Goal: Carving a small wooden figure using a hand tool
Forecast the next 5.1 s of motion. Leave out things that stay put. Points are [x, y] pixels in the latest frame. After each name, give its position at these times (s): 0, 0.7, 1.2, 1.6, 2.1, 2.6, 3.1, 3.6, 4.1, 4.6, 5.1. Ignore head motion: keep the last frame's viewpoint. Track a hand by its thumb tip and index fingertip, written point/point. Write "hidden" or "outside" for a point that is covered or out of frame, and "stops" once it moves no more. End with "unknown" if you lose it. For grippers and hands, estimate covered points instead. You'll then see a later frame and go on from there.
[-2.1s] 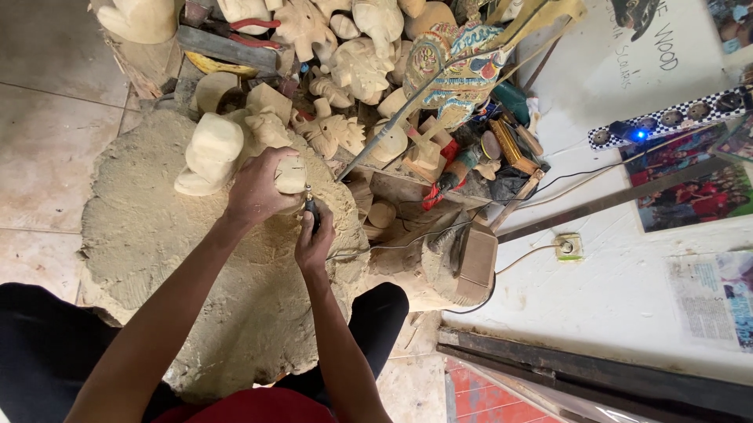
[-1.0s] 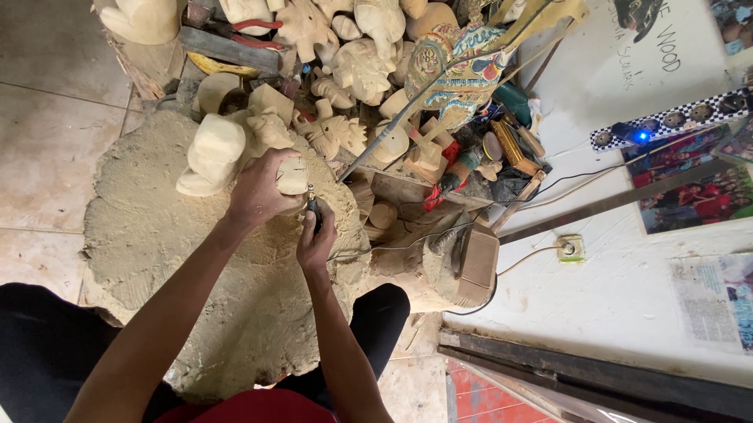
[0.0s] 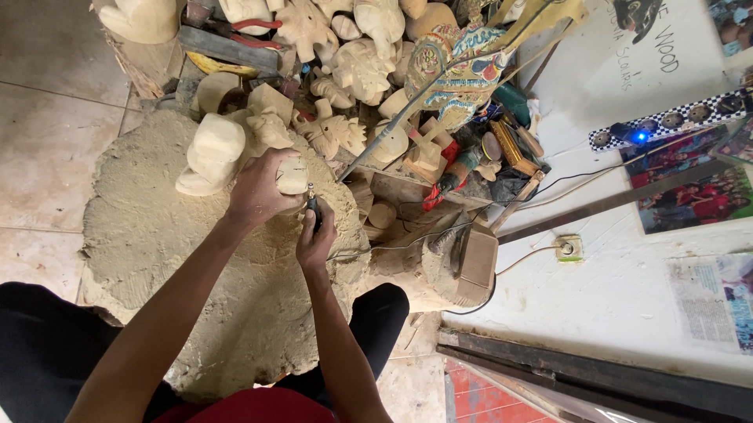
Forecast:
black rotary carving tool: [313, 208] [312, 209] [328, 209] [318, 208] [312, 209] [311, 211] [310, 210] [311, 210] stops
right hand: [312, 211]/[312, 201] [312, 212]/[313, 200] [329, 211]/[330, 201] [318, 210]/[314, 201] [313, 211]/[310, 205] stops

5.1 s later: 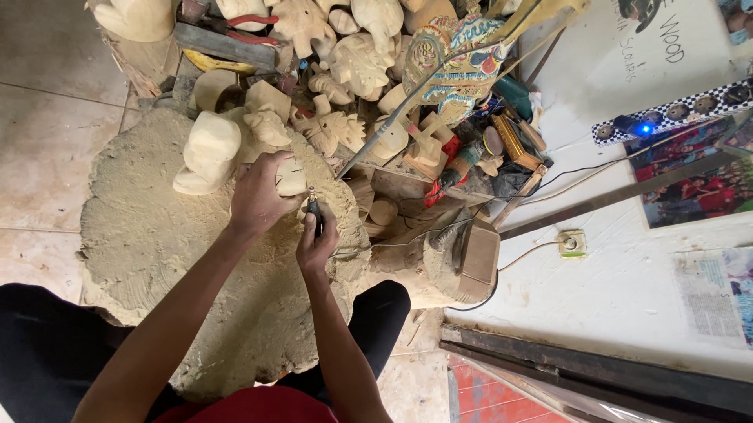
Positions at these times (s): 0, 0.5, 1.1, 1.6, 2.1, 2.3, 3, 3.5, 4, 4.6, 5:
black rotary carving tool: [314, 211] [315, 210] [316, 207] [308, 206] [307, 205] [306, 206] [307, 206] [308, 206] [302, 209] [305, 209] [286, 217]
right hand: [312, 213]/[313, 204] [313, 211]/[315, 204] [316, 209]/[315, 201] [308, 207]/[308, 200] [305, 208]/[306, 202] [306, 208]/[306, 202] [306, 208]/[307, 201] [308, 208]/[308, 202] [298, 211]/[301, 202] [299, 210]/[304, 201] [278, 221]/[284, 211]

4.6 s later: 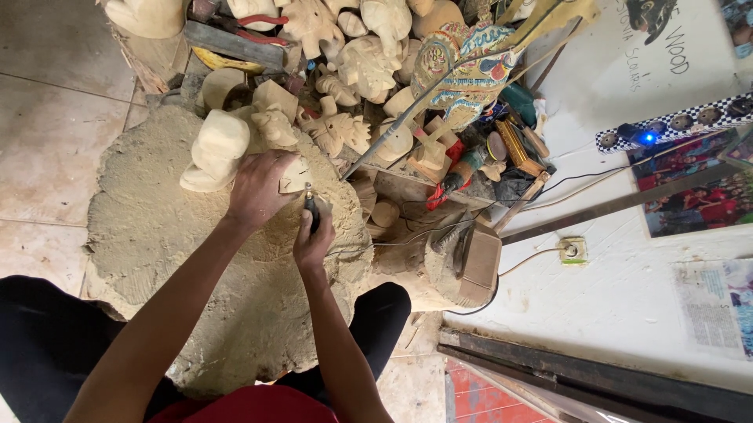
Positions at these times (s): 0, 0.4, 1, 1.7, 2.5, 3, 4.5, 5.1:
black rotary carving tool: [311, 208] [291, 216] [315, 205] [315, 204] [309, 207] [313, 205] [312, 209] [320, 203]
left hand: [299, 189]/[298, 151] [295, 184]/[298, 157] [300, 188]/[300, 154] [302, 189]/[301, 153] [299, 190]/[299, 152] [301, 190]/[300, 149] [301, 189]/[300, 150] [308, 177]/[311, 146]
right hand: [305, 209]/[310, 200] [283, 219]/[289, 209] [311, 208]/[314, 201] [314, 208]/[317, 199] [307, 211]/[311, 200] [310, 207]/[313, 199] [307, 215]/[312, 202] [318, 206]/[320, 197]

